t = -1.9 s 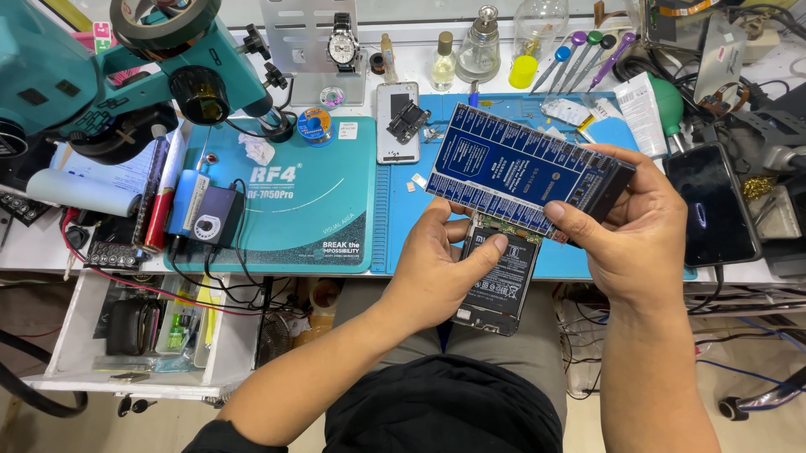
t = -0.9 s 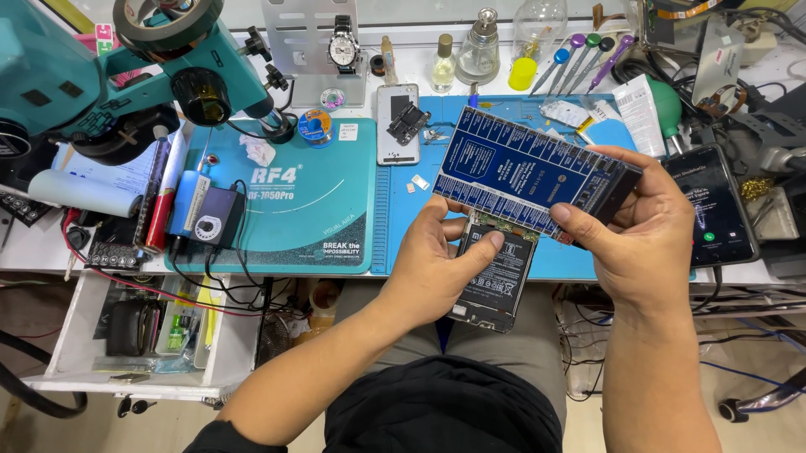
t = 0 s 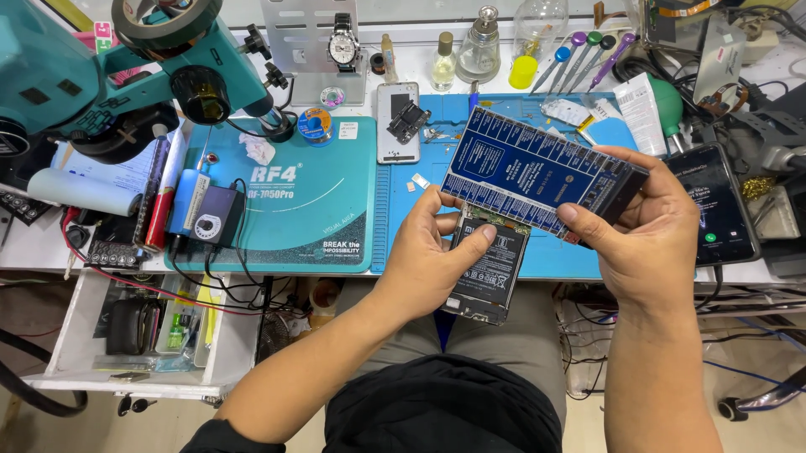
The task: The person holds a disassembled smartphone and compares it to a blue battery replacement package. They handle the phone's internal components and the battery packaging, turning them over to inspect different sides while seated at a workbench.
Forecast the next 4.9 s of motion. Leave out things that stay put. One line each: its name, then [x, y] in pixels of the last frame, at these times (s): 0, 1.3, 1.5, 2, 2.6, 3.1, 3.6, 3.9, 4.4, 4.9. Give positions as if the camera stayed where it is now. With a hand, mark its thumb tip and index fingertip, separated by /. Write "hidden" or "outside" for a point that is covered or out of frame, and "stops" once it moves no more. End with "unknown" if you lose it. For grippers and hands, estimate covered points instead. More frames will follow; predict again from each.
left hand: [490, 229]/[471, 213] [489, 229]/[467, 215] [489, 227]/[467, 214] [491, 229]/[468, 215] [495, 229]/[473, 215] [498, 233]/[467, 210] [500, 234]/[474, 222] stops

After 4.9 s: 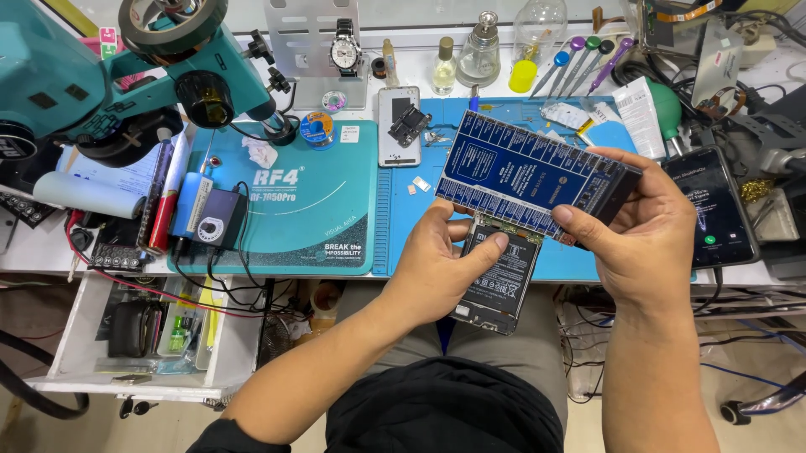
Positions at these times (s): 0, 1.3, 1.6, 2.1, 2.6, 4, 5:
left hand: [504, 236]/[476, 229] [499, 233]/[487, 202] [499, 233]/[487, 201] [498, 234]/[485, 209] [505, 238]/[482, 226] [508, 240]/[474, 235] [502, 240]/[465, 234]

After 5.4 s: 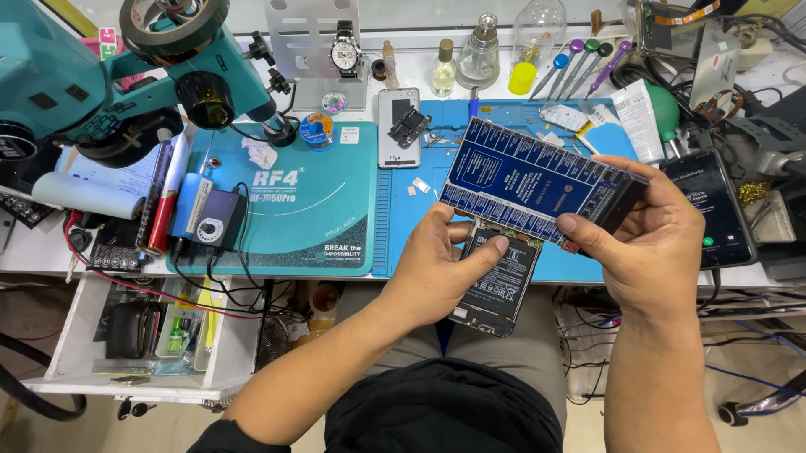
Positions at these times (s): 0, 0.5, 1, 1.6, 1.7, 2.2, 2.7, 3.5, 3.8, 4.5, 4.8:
blue battery activation board: [543, 185] [544, 186] [550, 186] [560, 189] stops
left hand: [503, 241]/[482, 226] [502, 241]/[472, 228] [501, 237]/[494, 205] [500, 234]/[486, 216] [499, 234]/[484, 217] stops
right hand: [559, 219]/[598, 166] [561, 219]/[599, 166] [567, 221]/[606, 167] [575, 223]/[614, 167] [576, 222]/[616, 167] stops

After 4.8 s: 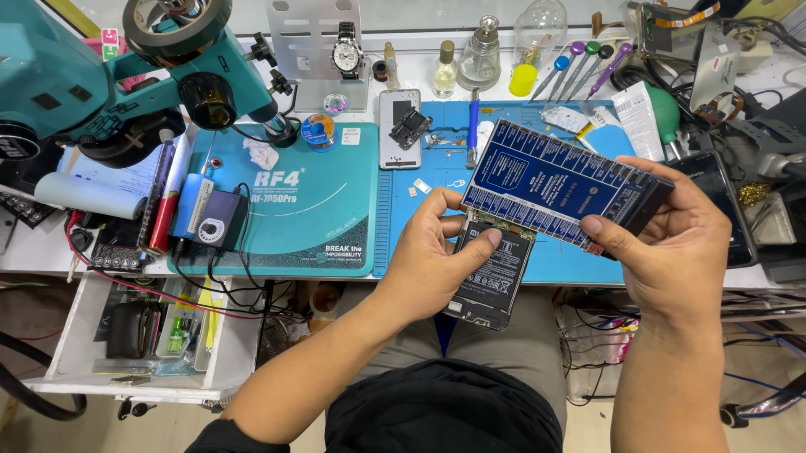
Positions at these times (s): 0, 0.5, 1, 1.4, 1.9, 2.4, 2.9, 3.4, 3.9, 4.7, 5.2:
blue battery activation board: [567, 189] [565, 189] [564, 189] [564, 189] [551, 186] [542, 184] [532, 180] stops
left hand: [498, 233]/[480, 217] [497, 234]/[481, 218] [495, 234]/[478, 218] [494, 235]/[476, 219] [501, 236]/[495, 202] [504, 239]/[475, 229] [507, 239]/[473, 227] [507, 239]/[468, 233] [506, 240]/[478, 234] stops
right hand: [583, 220]/[623, 166] [582, 221]/[620, 167] [580, 223]/[619, 168] [579, 222]/[618, 168] [568, 219]/[605, 165] [558, 217]/[596, 161] [549, 213]/[589, 158] stops

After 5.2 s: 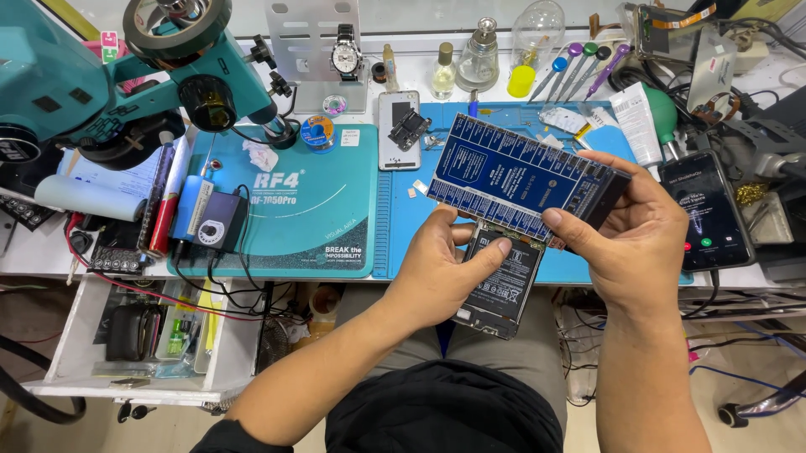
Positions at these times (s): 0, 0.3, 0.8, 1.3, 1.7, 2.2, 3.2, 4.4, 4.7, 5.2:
blue battery activation board: [528, 182] [530, 183] [530, 184] [527, 185] [528, 186] [526, 187] [526, 188] [523, 189] [544, 188] [573, 197]
opened smartphone with exposed battery: [502, 271] [504, 271] [503, 271] [501, 269] [501, 269] [499, 269] [499, 270] [500, 273] [488, 262] [481, 255]
left hand: [506, 241]/[476, 235] [508, 244]/[471, 241] [507, 246]/[475, 239] [499, 230]/[464, 241] [499, 230]/[461, 244] [497, 230]/[475, 245] [497, 230]/[478, 241] [498, 235]/[492, 233] [490, 238]/[474, 222] [484, 232]/[464, 218]
right hand: [545, 213]/[583, 160] [547, 216]/[586, 161] [547, 217]/[586, 164] [545, 220]/[583, 164] [546, 221]/[584, 165] [546, 221]/[582, 164] [544, 222]/[582, 165] [543, 222]/[574, 170] [563, 223]/[598, 168] [592, 230]/[629, 170]

